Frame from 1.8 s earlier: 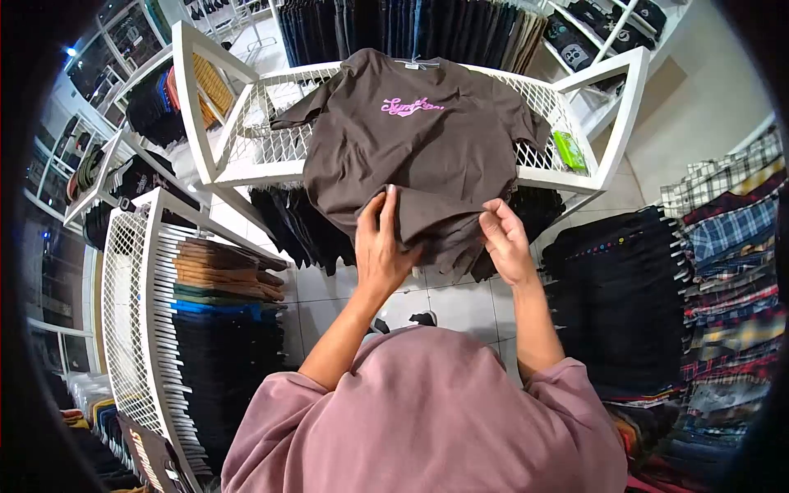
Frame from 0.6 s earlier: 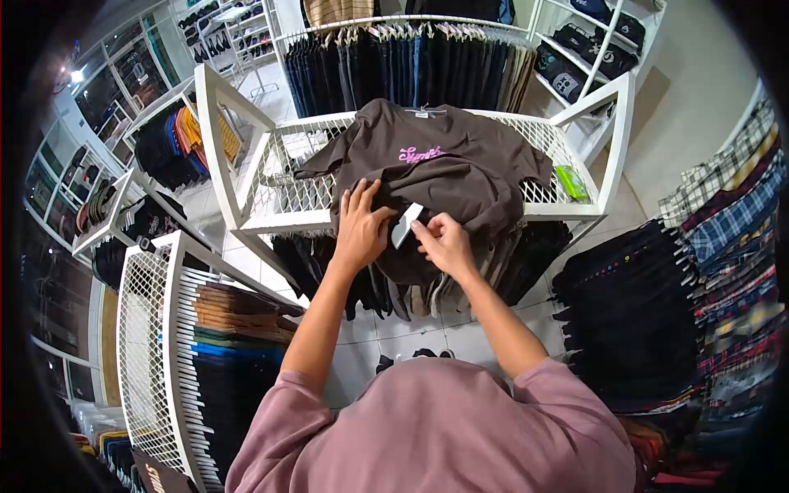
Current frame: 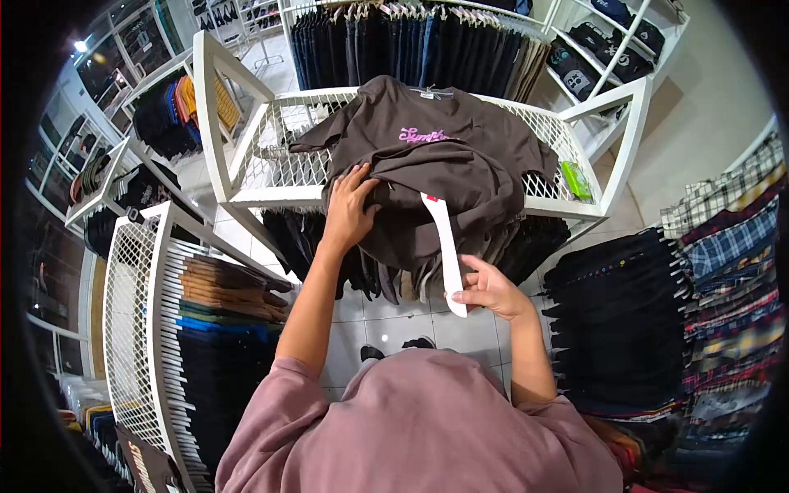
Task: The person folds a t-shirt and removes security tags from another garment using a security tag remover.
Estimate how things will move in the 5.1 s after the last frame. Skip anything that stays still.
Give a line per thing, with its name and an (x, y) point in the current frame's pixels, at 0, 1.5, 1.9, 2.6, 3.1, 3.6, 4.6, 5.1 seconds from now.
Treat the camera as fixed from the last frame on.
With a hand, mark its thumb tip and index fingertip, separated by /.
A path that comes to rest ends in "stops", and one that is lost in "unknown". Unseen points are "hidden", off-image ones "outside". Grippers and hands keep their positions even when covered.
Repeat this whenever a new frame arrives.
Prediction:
white clothes hanger: (439, 222) (225, 266) (211, 255) (204, 253) (206, 255) (204, 255) (188, 248) (199, 250)
left hand: (376, 207)/(377, 180) (246, 290)/(223, 275) (236, 278)/(224, 263) (233, 277)/(229, 265) (232, 279)/(234, 270) (231, 275)/(235, 269) (192, 259)/(197, 251) (200, 259)/(206, 254)
right hand: (455, 296)/(453, 267) (286, 287)/(278, 275) (253, 269)/(250, 260) (244, 265)/(240, 258) (244, 271)/(240, 261) (238, 268)/(236, 261) (193, 250)/(194, 244) (213, 251)/(215, 247)

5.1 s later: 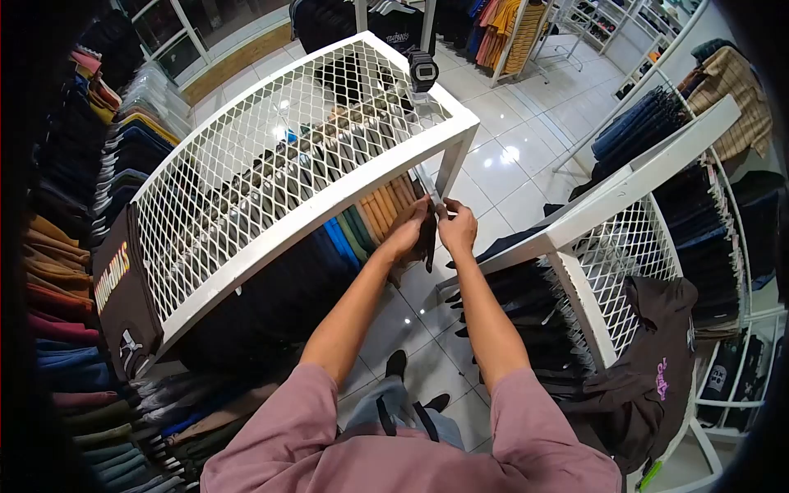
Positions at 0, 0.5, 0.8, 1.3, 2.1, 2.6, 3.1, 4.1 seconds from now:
brown t-shirt with pink lettering: (641, 380) (641, 380) (641, 380) (633, 386) (622, 386) (617, 395) (600, 365) (624, 386)
left hand: (423, 199)/(428, 193) (473, 317)/(478, 305) (573, 398)/(579, 383) (624, 393)/(633, 375) (604, 382)/(606, 361) (617, 392)/(618, 381) (674, 308)/(679, 290) (712, 327)/(716, 315)
right hand: (441, 206)/(445, 201) (504, 339)/(510, 324) (588, 426)/(597, 418) (633, 466)/(641, 469) (623, 469)/(625, 470) (636, 470)/(643, 470) (680, 383)/(685, 381) (706, 423)/(704, 423)

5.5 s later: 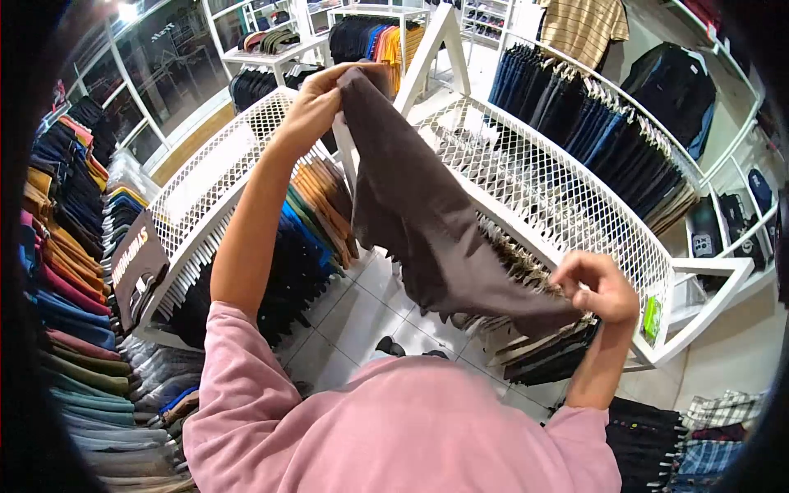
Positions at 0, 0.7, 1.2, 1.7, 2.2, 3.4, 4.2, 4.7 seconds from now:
brown t-shirt with pink lettering: (425, 222) (409, 174) (496, 179) (494, 162) (503, 195) (526, 225) stops
left hand: (355, 79)/(378, 71) (376, 115)/(365, 105) (517, 87)/(517, 82) outside (469, 2)/(470, 5) (478, 162)/(482, 151) stops
right hand: (574, 304)/(554, 283) (462, 105)/(464, 97) (505, 175)/(517, 161) (500, 292)/(505, 279) (578, 295)/(583, 282) (592, 242)/(593, 250) (583, 249)/(599, 238) (565, 250)/(594, 245)

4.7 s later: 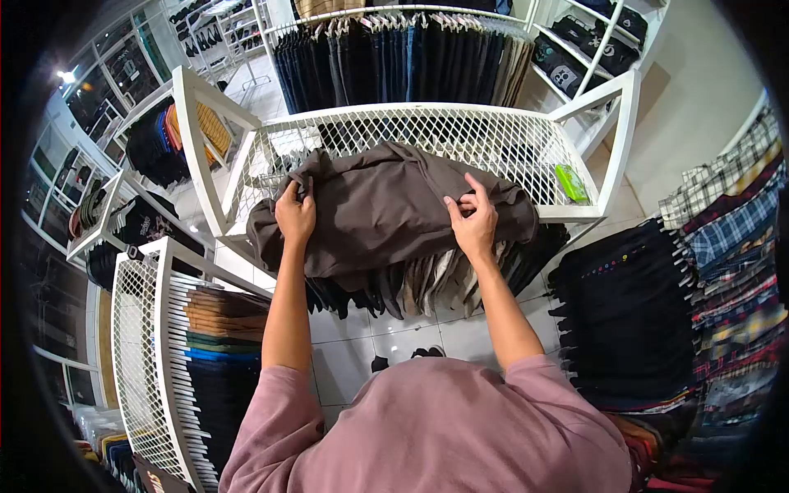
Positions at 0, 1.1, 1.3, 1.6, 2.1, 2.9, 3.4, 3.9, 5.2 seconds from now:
brown t-shirt with pink lettering: (388, 207) (388, 171) (398, 183) (415, 198) (388, 122) (392, 173) (387, 194) (384, 185) (385, 188)
left hand: (307, 188)/(302, 180) (155, 29)/(162, 39) (170, 46)/(180, 52) (183, 115)/(191, 113) (223, 21)/(220, 36) (249, 132)/(256, 130) (267, 155)/(268, 132) (249, 131)/(251, 128) (276, 140)/(266, 131)
right hand: (445, 201)/(468, 174) (629, 93)/(626, 84) (608, 114)/(606, 108) (608, 156)/(609, 146) (576, 55)/(578, 57) (532, 122)/(528, 119) (508, 135)/(513, 132) (519, 127)/(520, 129) (511, 128)/(521, 123)

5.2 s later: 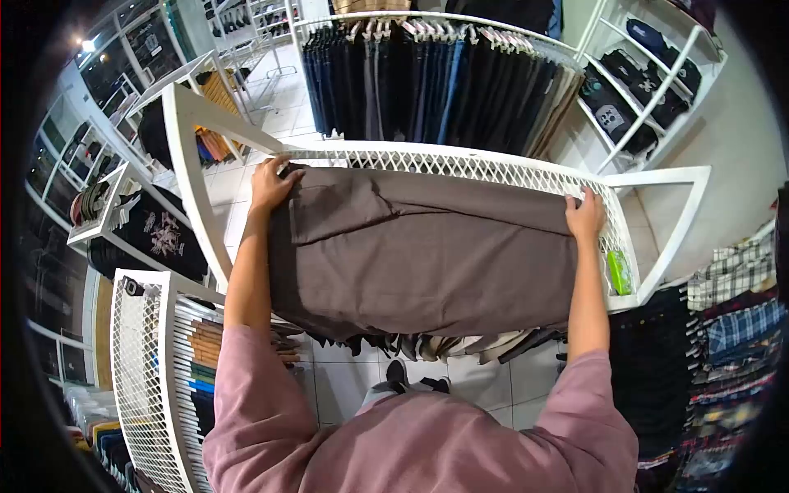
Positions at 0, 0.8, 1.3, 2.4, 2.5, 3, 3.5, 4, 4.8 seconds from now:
brown t-shirt with pink lettering: (425, 253) (471, 268) (487, 284) (502, 293) (499, 293) (501, 291) (502, 290) (494, 285) (478, 281)
left hand: (299, 172)/(288, 158) (560, 316)/(568, 299) (568, 336)/(576, 296) (587, 320)/(579, 313) (585, 319)/(577, 311) (587, 319)/(581, 313) (582, 337)/(581, 329) (567, 344)/(576, 317) (512, 328)/(521, 304)
right hand: (570, 195)/(580, 190) (558, 326)/(572, 328) (590, 338)/(592, 334) (582, 331)/(596, 326) (580, 326)/(594, 325) (585, 321)/(592, 317) (611, 328)/(590, 325) (589, 333)/(599, 319) (570, 321)/(577, 311)

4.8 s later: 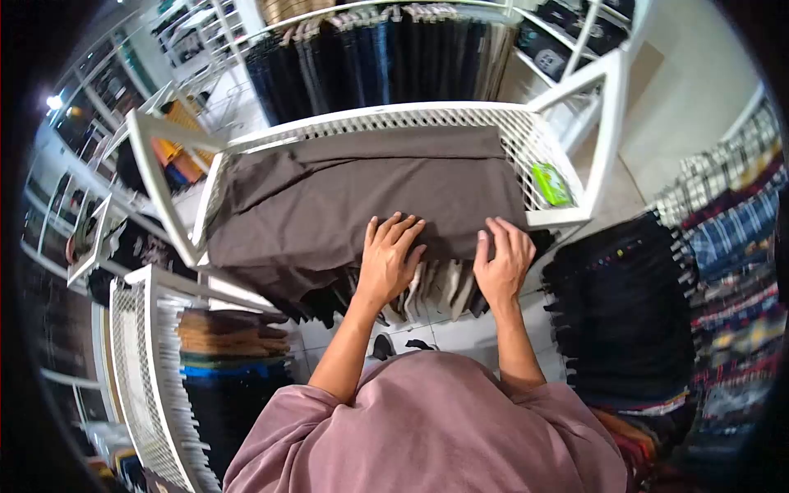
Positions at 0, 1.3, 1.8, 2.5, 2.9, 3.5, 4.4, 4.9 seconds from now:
brown t-shirt with pink lettering: (367, 203) (314, 229) (358, 204) (356, 182) (359, 182) (364, 182) (366, 180) (342, 176)
left hand: (420, 248)/(421, 222) (219, 324)/(224, 315) (180, 234)/(190, 219) (312, 177)/(310, 170) (427, 205)/(418, 182) (437, 218)/(431, 184) (507, 209)/(506, 187) (442, 161)/(434, 153)
right hand: (484, 234)/(490, 222) (400, 260)/(373, 238) (536, 242)/(536, 228) (513, 184)/(526, 178) (500, 201)/(508, 203) (525, 195)/(533, 195) (491, 128)/(493, 123) (472, 101)/(467, 98)

